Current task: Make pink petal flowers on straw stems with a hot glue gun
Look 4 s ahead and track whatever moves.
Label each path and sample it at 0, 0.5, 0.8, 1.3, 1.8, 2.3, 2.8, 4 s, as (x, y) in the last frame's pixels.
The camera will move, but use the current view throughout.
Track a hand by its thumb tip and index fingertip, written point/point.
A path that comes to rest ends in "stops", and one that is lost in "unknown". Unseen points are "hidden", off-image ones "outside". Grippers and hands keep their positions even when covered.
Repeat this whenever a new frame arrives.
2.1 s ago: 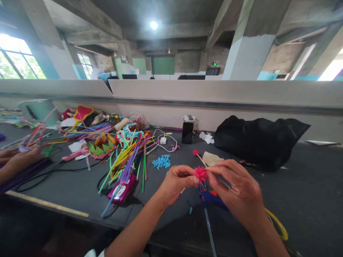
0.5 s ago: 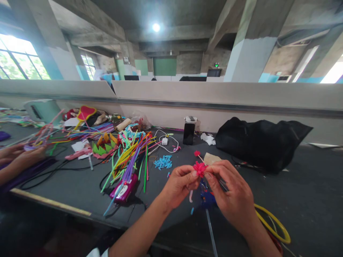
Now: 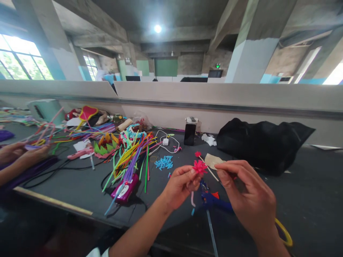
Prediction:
scissors with red and yellow handles: (281, 233) (267, 225) (266, 224) stops
right hand: (221, 172)/(215, 170) (208, 175)/(204, 172) (207, 174)/(204, 173) (208, 174)/(205, 176) (208, 175)/(205, 172) (207, 175)/(206, 174) (208, 174)/(208, 177) (205, 173)/(203, 172)

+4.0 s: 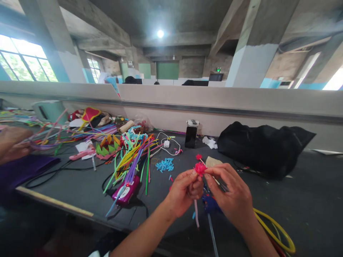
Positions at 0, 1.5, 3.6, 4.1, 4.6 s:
pink petal flower on a straw stem: (199, 171) (200, 169) (202, 174) (193, 163) (198, 167)
scissors with red and yellow handles: (265, 227) (264, 227) (257, 221) (281, 244) (275, 245)
left hand: (199, 173)/(199, 182) (201, 173)/(201, 179) (200, 179)/(199, 182) (192, 166)/(194, 174) (197, 172)/(197, 183)
right hand: (207, 176)/(205, 174) (207, 177)/(205, 172) (258, 170)/(259, 172) (238, 169)/(232, 183) (202, 171)/(195, 176)

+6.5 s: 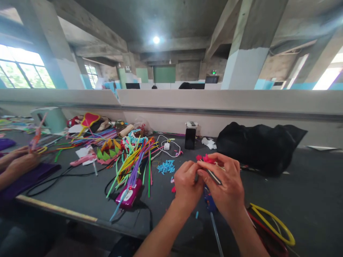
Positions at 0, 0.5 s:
pink petal flower on a straw stem: (206, 161) (208, 171)
scissors with red and yellow handles: (262, 220) (272, 226)
left hand: (202, 168)/(204, 171) (205, 174)/(208, 174)
right hand: (201, 170)/(199, 162) (211, 173)/(205, 166)

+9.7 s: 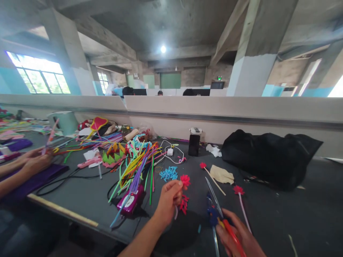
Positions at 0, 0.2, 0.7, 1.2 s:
scissors with red and yellow handles: hidden (210, 206) (196, 181) (186, 162)
left hand: (183, 182)/(186, 191) (179, 181)/(181, 189) (178, 182)/(180, 190) (180, 186)/(180, 196)

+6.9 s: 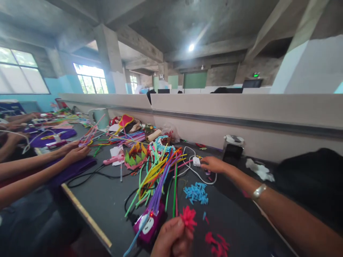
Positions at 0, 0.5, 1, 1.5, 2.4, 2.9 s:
pink petal flower on a straw stem: hidden (230, 225) (261, 247) (257, 237) (271, 251) outside
right hand: (200, 166)/(199, 162) outside outside outside outside outside

